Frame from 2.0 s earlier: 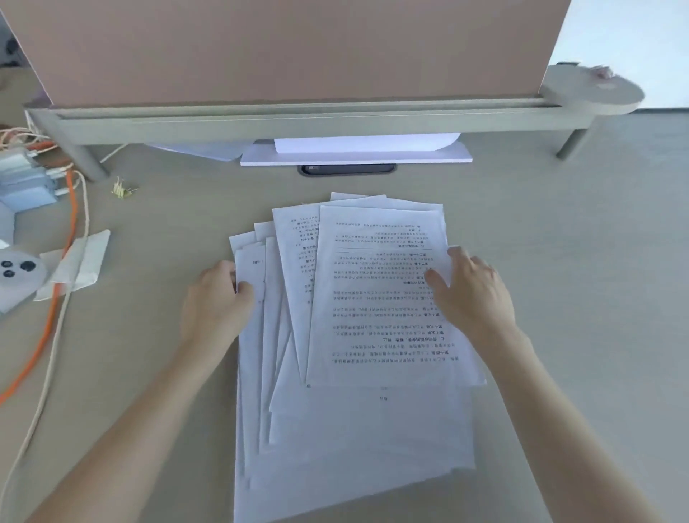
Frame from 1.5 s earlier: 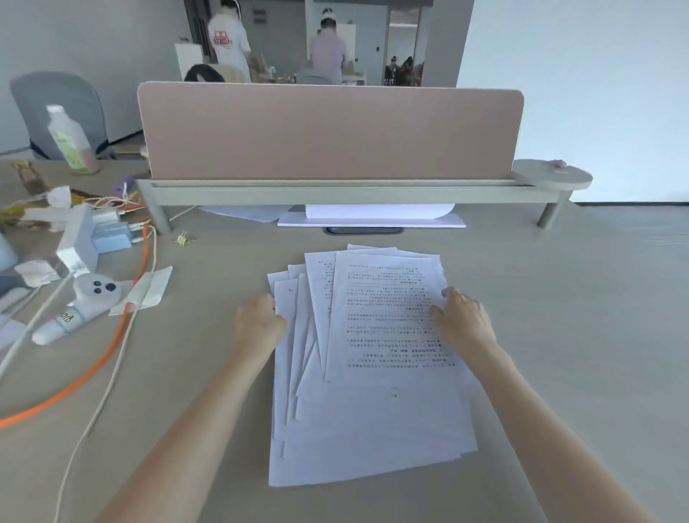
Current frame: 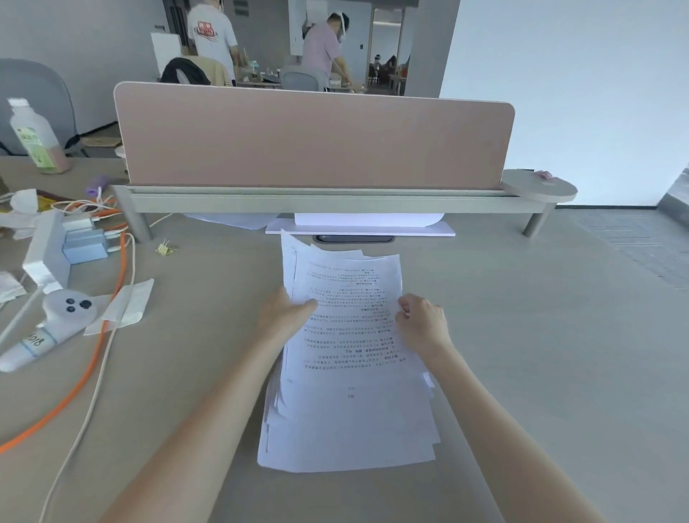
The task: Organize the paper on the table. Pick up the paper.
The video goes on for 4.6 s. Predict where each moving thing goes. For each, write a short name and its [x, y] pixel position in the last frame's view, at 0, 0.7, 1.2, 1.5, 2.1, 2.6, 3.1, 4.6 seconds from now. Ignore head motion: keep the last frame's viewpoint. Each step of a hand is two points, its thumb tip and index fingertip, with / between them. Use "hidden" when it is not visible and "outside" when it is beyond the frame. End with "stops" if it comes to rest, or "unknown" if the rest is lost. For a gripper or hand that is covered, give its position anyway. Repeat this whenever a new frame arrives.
stack of printed white paper: [350, 356] [348, 312] [352, 198] [349, 190] [347, 220] [353, 237] [354, 242] [364, 237]
left hand: [314, 300]/[297, 294] [308, 277]/[300, 246] [289, 219]/[286, 185] [290, 220]/[285, 189] [294, 230]/[292, 204] [307, 225]/[299, 198] [296, 219]/[300, 205] [335, 254]/[335, 249]
right hand: [412, 319]/[408, 324] [396, 293]/[392, 281] [415, 221]/[411, 206] [412, 227]/[409, 203] [394, 232]/[404, 208] [400, 203]/[416, 174] [410, 190]/[422, 139] [406, 244]/[412, 239]

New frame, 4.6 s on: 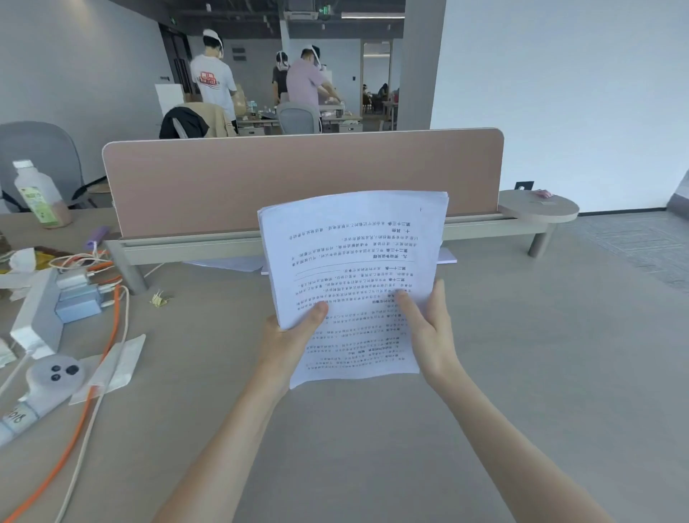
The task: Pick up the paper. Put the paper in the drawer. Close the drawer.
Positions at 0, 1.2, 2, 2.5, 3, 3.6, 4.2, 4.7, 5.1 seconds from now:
stack of printed white paper: [353, 285] [462, 351] outside outside outside outside outside stops
left hand: [325, 302]/[325, 297] [546, 414]/[540, 418] outside outside outside outside outside outside outside
right hand: [400, 287]/[406, 280] outside outside outside outside outside outside unknown

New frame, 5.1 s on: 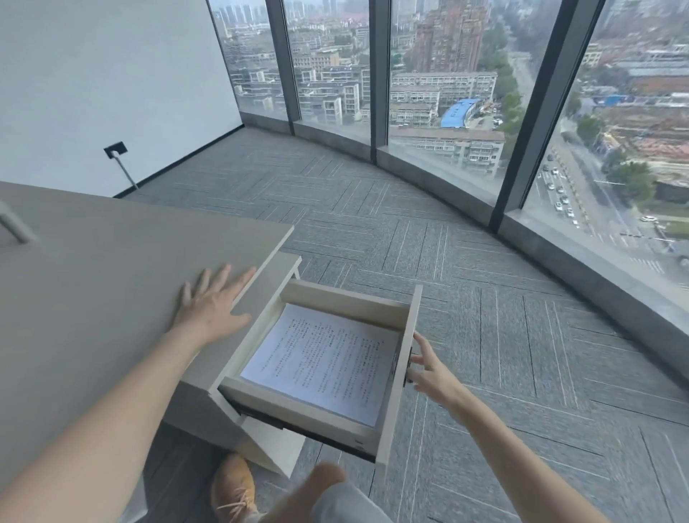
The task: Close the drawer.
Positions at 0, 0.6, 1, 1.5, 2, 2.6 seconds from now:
light grey wooden drawer: [328, 375] [302, 365] [292, 360] [275, 347] [261, 329] [260, 328]
right hand: [401, 369]/[410, 330] [344, 365]/[358, 318] [309, 354]/[327, 311] [278, 343]/[298, 305] [262, 338]/[280, 300] [265, 339]/[279, 307]

